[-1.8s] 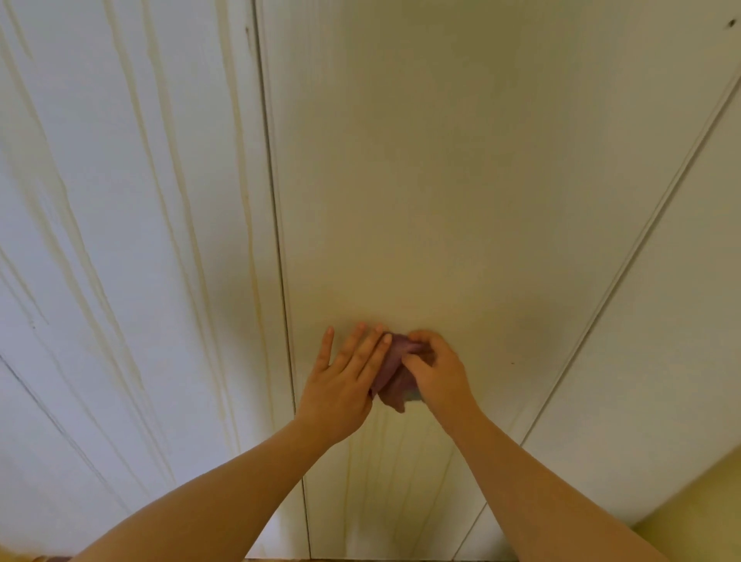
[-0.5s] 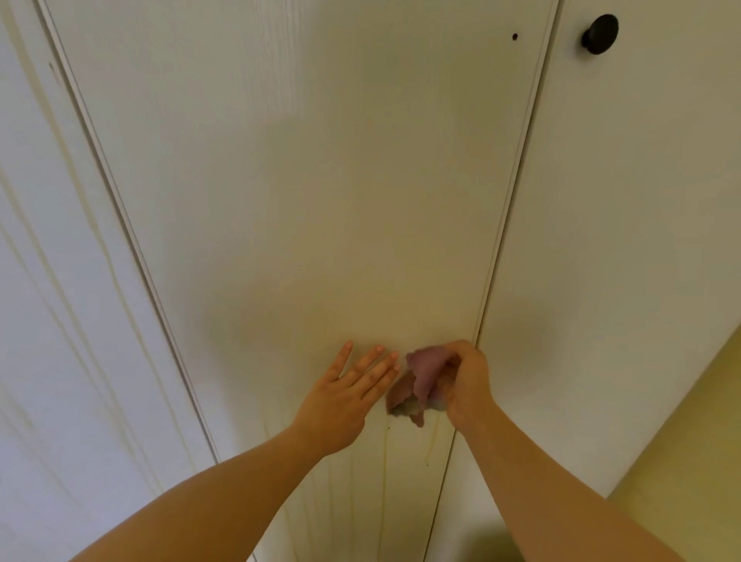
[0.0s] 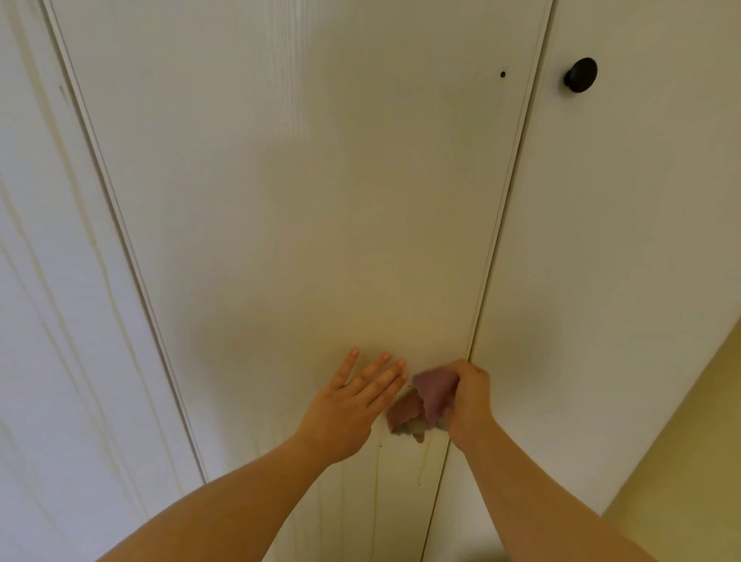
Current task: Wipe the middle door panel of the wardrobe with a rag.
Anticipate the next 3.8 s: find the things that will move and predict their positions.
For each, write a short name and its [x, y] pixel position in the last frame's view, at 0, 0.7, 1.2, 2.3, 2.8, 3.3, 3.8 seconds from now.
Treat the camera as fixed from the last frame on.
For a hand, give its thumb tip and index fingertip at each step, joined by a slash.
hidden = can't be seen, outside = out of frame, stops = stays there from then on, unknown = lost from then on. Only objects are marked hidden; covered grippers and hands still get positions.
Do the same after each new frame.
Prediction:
purple and gray rag: [424, 401] [207, 389] [289, 392] [417, 420] [414, 420] [410, 451] [368, 434]
left hand: [366, 405]/[404, 365] [165, 422]/[190, 363] [238, 449]/[255, 405] [380, 420]/[383, 412] [382, 426]/[388, 425] [369, 434]/[371, 431] [339, 434]/[345, 433]
right hand: [443, 365]/[436, 368] [203, 362]/[200, 351] [311, 358]/[314, 350] [445, 404]/[449, 394] [432, 396]/[443, 389] [427, 423]/[423, 418] [373, 408]/[377, 406]

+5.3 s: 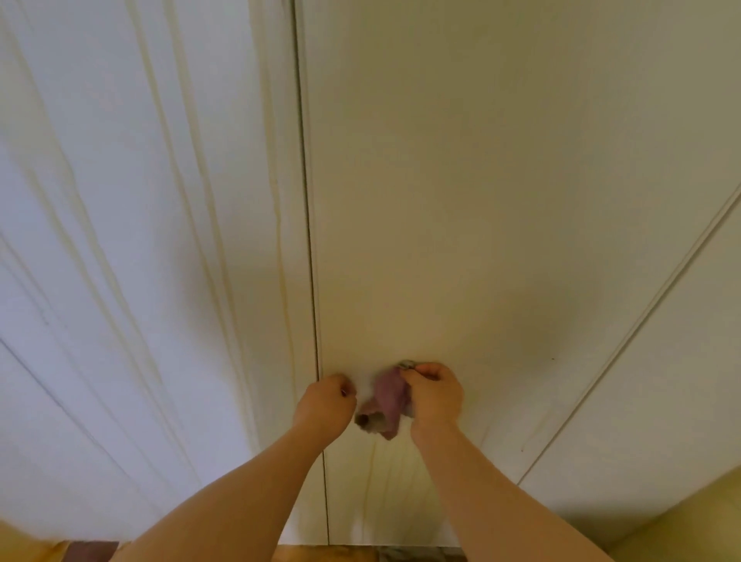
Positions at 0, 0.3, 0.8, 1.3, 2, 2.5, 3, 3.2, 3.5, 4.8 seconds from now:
purple and gray rag: [387, 401] [362, 394] [475, 408] [514, 411] [551, 418] [545, 427] [529, 442] [533, 428] [542, 437] [499, 431]
left hand: [346, 388]/[354, 386] [339, 378]/[348, 375] [400, 373]/[408, 374] [487, 386]/[489, 388] [508, 401]/[511, 403] [506, 413]/[514, 416] [501, 431]/[514, 431] [499, 438]/[506, 440] [491, 439]/[500, 441] [451, 428]/[456, 431]
right hand: [400, 374]/[413, 371] [365, 370]/[370, 367] [494, 375]/[498, 368] [546, 383]/[564, 380] [571, 388]/[585, 384] [557, 402]/[567, 397] [544, 422]/[529, 426] [536, 420]/[536, 415] [536, 437]/[552, 426] [497, 429]/[504, 419]

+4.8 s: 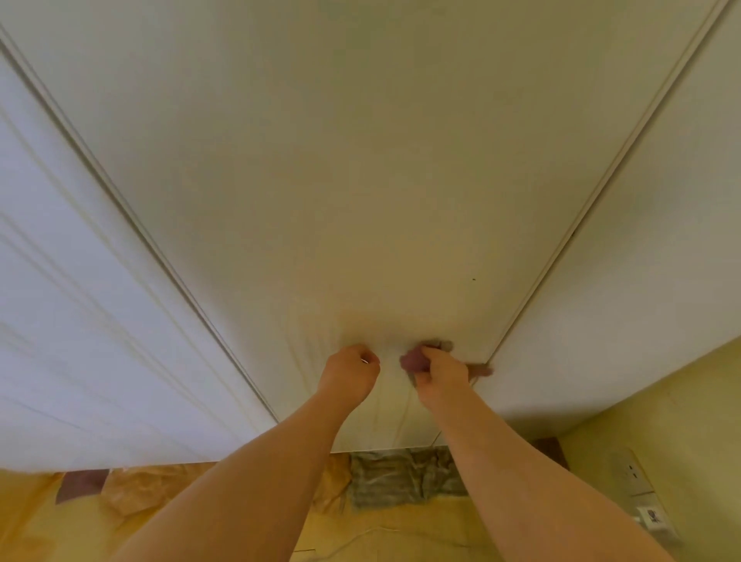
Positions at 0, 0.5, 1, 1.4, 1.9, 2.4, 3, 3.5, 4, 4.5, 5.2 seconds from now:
purple and gray rag: [421, 359] [379, 347] [332, 333] [281, 346] [339, 407] [374, 415] [380, 322] [370, 320] [334, 330] [319, 340] [343, 329]
left hand: [370, 360]/[378, 362] [289, 355]/[301, 355] [231, 357]/[249, 354] [273, 362]/[278, 339] [333, 342]/[351, 353] [352, 376]/[356, 361] [303, 343]/[288, 298] [278, 348]/[256, 322] [275, 372]/[264, 343] [273, 367]/[263, 345] [267, 370]/[262, 339]

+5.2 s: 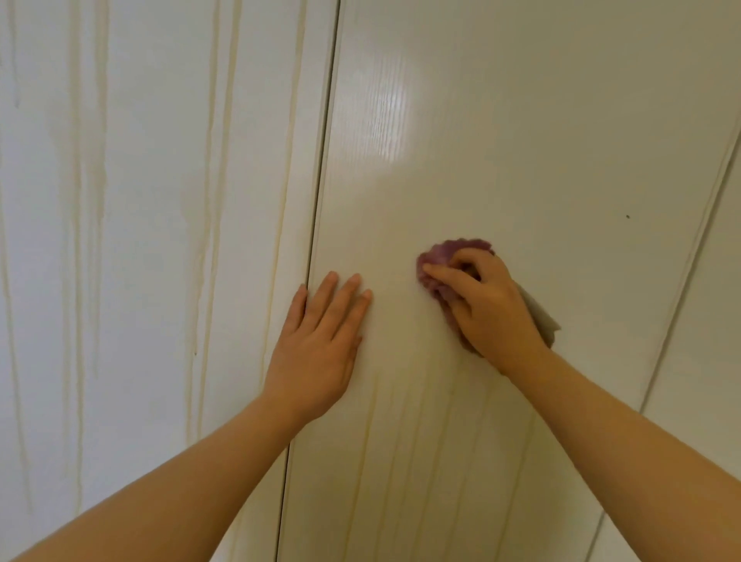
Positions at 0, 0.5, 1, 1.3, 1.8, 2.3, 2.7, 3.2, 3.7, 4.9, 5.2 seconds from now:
purple and gray rag: [469, 278] [579, 281] [555, 346] [591, 350] [595, 408] [548, 443] [524, 470] [475, 453] [451, 440] [415, 406] [390, 435]
left hand: [358, 325]/[362, 285] [419, 338]/[414, 285] [454, 354]/[450, 295] [453, 368]/[446, 311] [481, 401]/[493, 356] [455, 450]/[479, 420] [426, 477]/[455, 441] [351, 419]/[351, 369] [346, 435]/[348, 372] [345, 450]/[345, 368] [347, 453]/[347, 372]
right hand: [431, 285]/[425, 284] [552, 282]/[538, 269] [535, 355]/[521, 336] [584, 327]/[563, 314] [592, 387]/[578, 370] [546, 438]/[538, 420] [525, 451]/[520, 432] [472, 434]/[466, 418] [443, 433]/[434, 420] [411, 401]/[402, 381] [392, 430]/[379, 416]

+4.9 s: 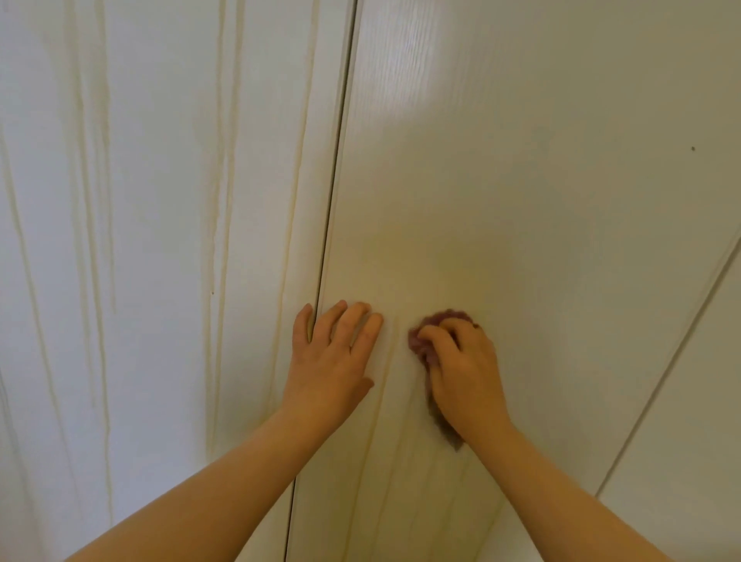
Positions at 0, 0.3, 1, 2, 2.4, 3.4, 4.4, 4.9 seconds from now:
purple and gray rag: [438, 352] [410, 380] [408, 365] [424, 436] [413, 318] [455, 443] [506, 467] [549, 469]
left hand: [363, 393]/[366, 313] [365, 397]/[368, 316] [350, 405]/[369, 315] [350, 418]/[371, 333] [354, 412]/[368, 328] [370, 407]/[383, 341] [414, 491]/[438, 436] [442, 535]/[458, 474]
right hand: [434, 347]/[425, 327] [412, 375]/[399, 361] [403, 358]/[398, 333] [427, 436]/[403, 427] [412, 338]/[395, 307] [451, 439]/[449, 439] [509, 462]/[501, 445] [558, 456]/[545, 437]

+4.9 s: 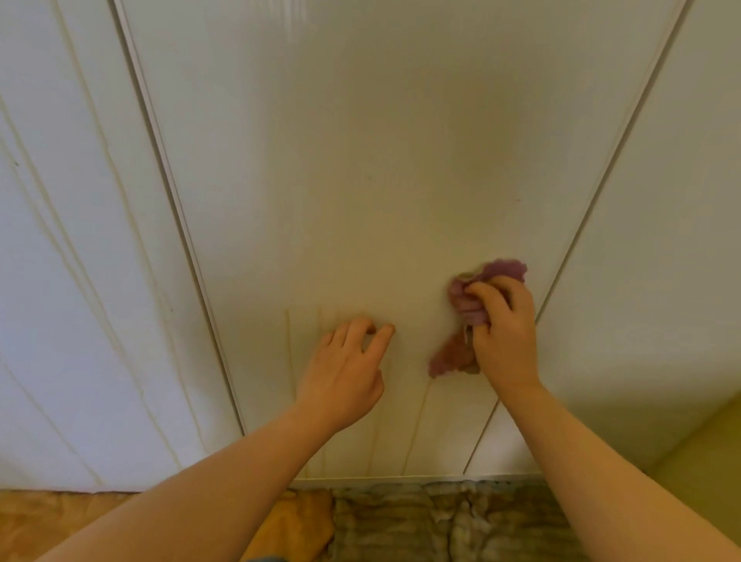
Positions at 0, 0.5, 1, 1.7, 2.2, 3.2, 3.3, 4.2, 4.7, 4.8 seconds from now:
purple and gray rag: [472, 313] [489, 325] [492, 379] [427, 407] [373, 353] [328, 320] [332, 317] [288, 375] [281, 381] [301, 358]
left hand: [373, 390]/[383, 334] [389, 378]/[392, 335] [393, 387]/[396, 350] [357, 391]/[359, 363] [298, 355]/[299, 330] [334, 334]/[328, 311] [329, 315]/[321, 306] [292, 389]/[300, 369] [306, 378]/[312, 364] [315, 358]/[321, 348]
right hand: [481, 298]/[470, 283] [493, 315]/[490, 299] [497, 371]/[496, 356] [437, 387]/[436, 386] [380, 341]/[379, 324] [340, 326]/[319, 311] [358, 311]/[340, 302] [370, 329]/[379, 307] [405, 373]/[402, 361] [408, 385]/[404, 372]

